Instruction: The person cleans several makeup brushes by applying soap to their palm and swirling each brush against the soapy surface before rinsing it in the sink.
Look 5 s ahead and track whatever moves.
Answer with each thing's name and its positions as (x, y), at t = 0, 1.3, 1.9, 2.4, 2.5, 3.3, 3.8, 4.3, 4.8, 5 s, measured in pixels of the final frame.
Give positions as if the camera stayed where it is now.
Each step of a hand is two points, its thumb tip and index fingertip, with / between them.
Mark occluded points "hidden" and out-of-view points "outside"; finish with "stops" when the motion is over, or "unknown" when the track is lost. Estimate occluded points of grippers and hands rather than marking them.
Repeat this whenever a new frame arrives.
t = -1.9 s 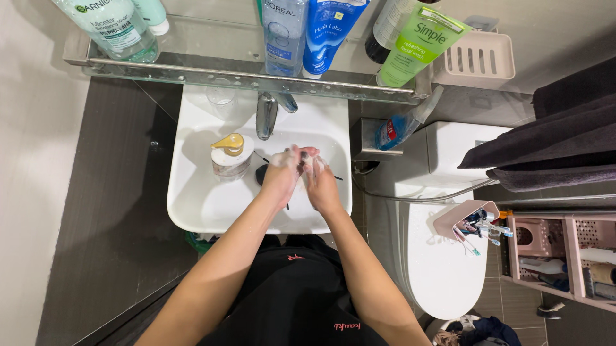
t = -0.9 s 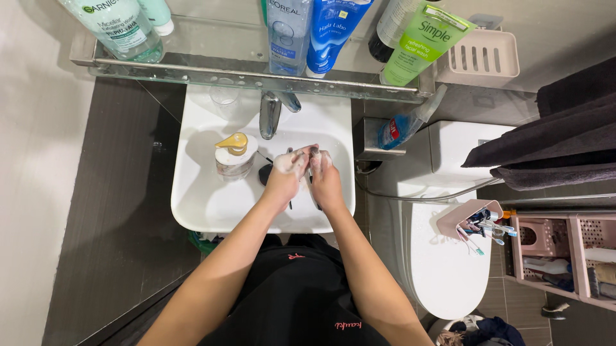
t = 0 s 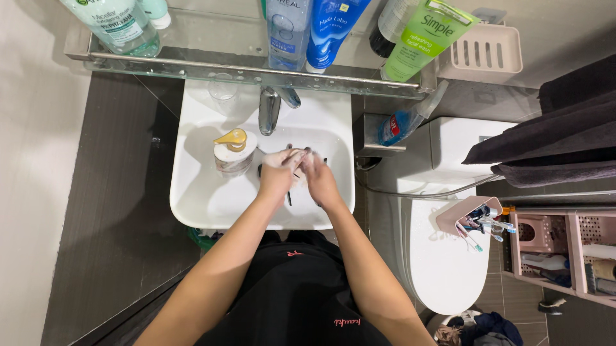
bunch of black and silver makeup brushes: (289, 195) (272, 159) (271, 167) (190, 168) (188, 167) (183, 171) (304, 168) (317, 180) stops
left hand: (298, 152)/(306, 156) (272, 171)/(259, 167) (276, 172)/(279, 175) (201, 156)/(202, 141) (198, 154)/(207, 144) (195, 161)/(204, 160) (284, 132)/(299, 145) (307, 154)/(318, 152) (298, 149)/(312, 157) (306, 155)/(315, 154)
right hand: (306, 161)/(305, 161) (282, 178)/(285, 175) (293, 175)/(288, 177) (209, 131)/(204, 144) (210, 131)/(210, 141) (244, 150)/(242, 143) (305, 164)/(302, 174) (318, 173)/(317, 180) (318, 172)/(316, 177) (316, 172)/(316, 185)

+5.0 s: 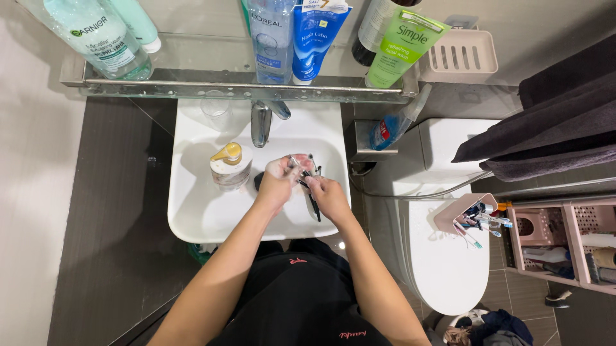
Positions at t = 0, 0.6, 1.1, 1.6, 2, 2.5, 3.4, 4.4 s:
left hand: (297, 161)/(306, 161) (282, 149)/(296, 161) (280, 152)/(306, 156) (289, 157)/(294, 164) (283, 154)/(299, 154) (285, 157)/(297, 160) (290, 160)/(296, 163) (291, 155)/(291, 165)
right hand: (308, 177)/(310, 190) (305, 184)/(306, 197) (305, 181)/(306, 200) (306, 181)/(306, 199) (306, 178)/(306, 198) (308, 179)/(309, 199) (313, 175)/(316, 179) (309, 180)/(314, 178)

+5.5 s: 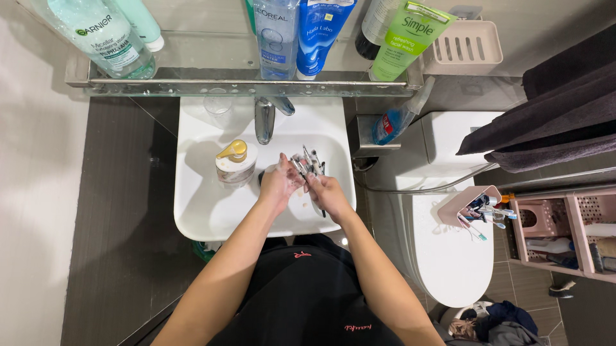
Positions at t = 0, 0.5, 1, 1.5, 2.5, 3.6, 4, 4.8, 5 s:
bunch of black and silver makeup brushes: (306, 176) (306, 176) (305, 178) (305, 183) (309, 190) stops
left hand: (284, 154)/(294, 169) (285, 154)/(300, 168) (279, 158)/(293, 159) (296, 169)/(304, 171) (298, 174)/(305, 177) (293, 164)/(302, 173) (287, 163)/(301, 170) (289, 167)/(297, 170) (293, 170)/(300, 170)
right hand: (310, 176)/(308, 191) (304, 181)/(303, 196) (308, 180)/(306, 193) (310, 184)/(308, 199) (309, 190)/(310, 203) (312, 181)/(305, 200) (311, 186)/(305, 196) stops

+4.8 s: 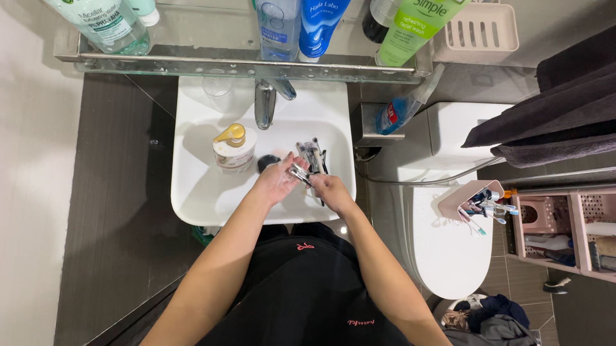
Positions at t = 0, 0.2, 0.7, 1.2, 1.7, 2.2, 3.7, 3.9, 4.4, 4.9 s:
bunch of black and silver makeup brushes: (303, 176) (306, 177) (305, 176) (304, 177) (315, 175) (285, 182) hidden (286, 153) stops
round black makeup puff: (268, 164) (268, 164) (268, 164) (268, 164) (268, 164) (268, 164) (275, 178) (272, 185) (183, 186) (170, 164)
left hand: (290, 155)/(298, 158) (294, 158)/(302, 158) (295, 156)/(301, 158) (290, 152)/(302, 160) (304, 165)/(312, 158) (283, 159)/(287, 163) (266, 183)/(267, 179) (270, 194)/(270, 191) (198, 181)/(195, 170) (182, 162)/(183, 149)
right hand: (312, 178)/(309, 189) (314, 177)/(310, 186) (313, 177)/(310, 187) (312, 177)/(310, 186) (316, 172)/(314, 180) (299, 176)/(311, 164) (258, 139)/(252, 129) (215, 137)/(210, 124) (203, 127)/(195, 132) (202, 135)/(194, 132)

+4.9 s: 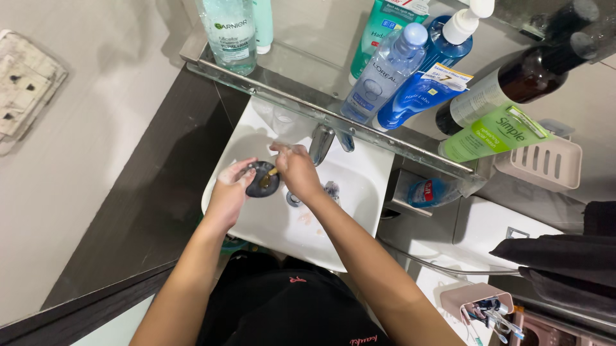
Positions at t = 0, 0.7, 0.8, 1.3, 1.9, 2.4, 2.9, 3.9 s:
round black makeup puff: (261, 179) (331, 211) (341, 215) (358, 216) (347, 209) (348, 208) (344, 208) (349, 210)
left hand: (254, 171)/(258, 160) (326, 209)/(332, 196) (334, 220)/(342, 193) (346, 222)/(355, 194) (344, 209)/(347, 197) (341, 201)/(345, 194) (337, 200)/(342, 196) (337, 197)/(343, 194)
right hand: (281, 155)/(273, 149) (345, 198)/(331, 195) (357, 200)/(339, 196) (358, 217)/(357, 200) (361, 200)/(348, 198) (357, 206)/(348, 195) (353, 203)/(346, 199) (357, 205)/(355, 200)

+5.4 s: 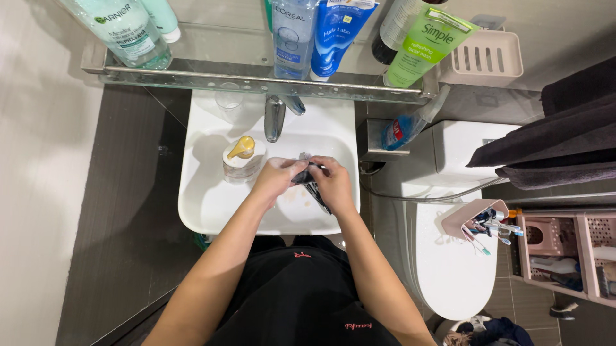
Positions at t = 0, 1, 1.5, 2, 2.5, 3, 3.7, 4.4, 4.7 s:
right hand: (311, 167)/(311, 160) (313, 164)/(314, 160) (316, 161)/(318, 157) (315, 160)/(314, 160) (318, 158)/(317, 159) (323, 155)/(320, 158) (318, 165)/(309, 159) stops

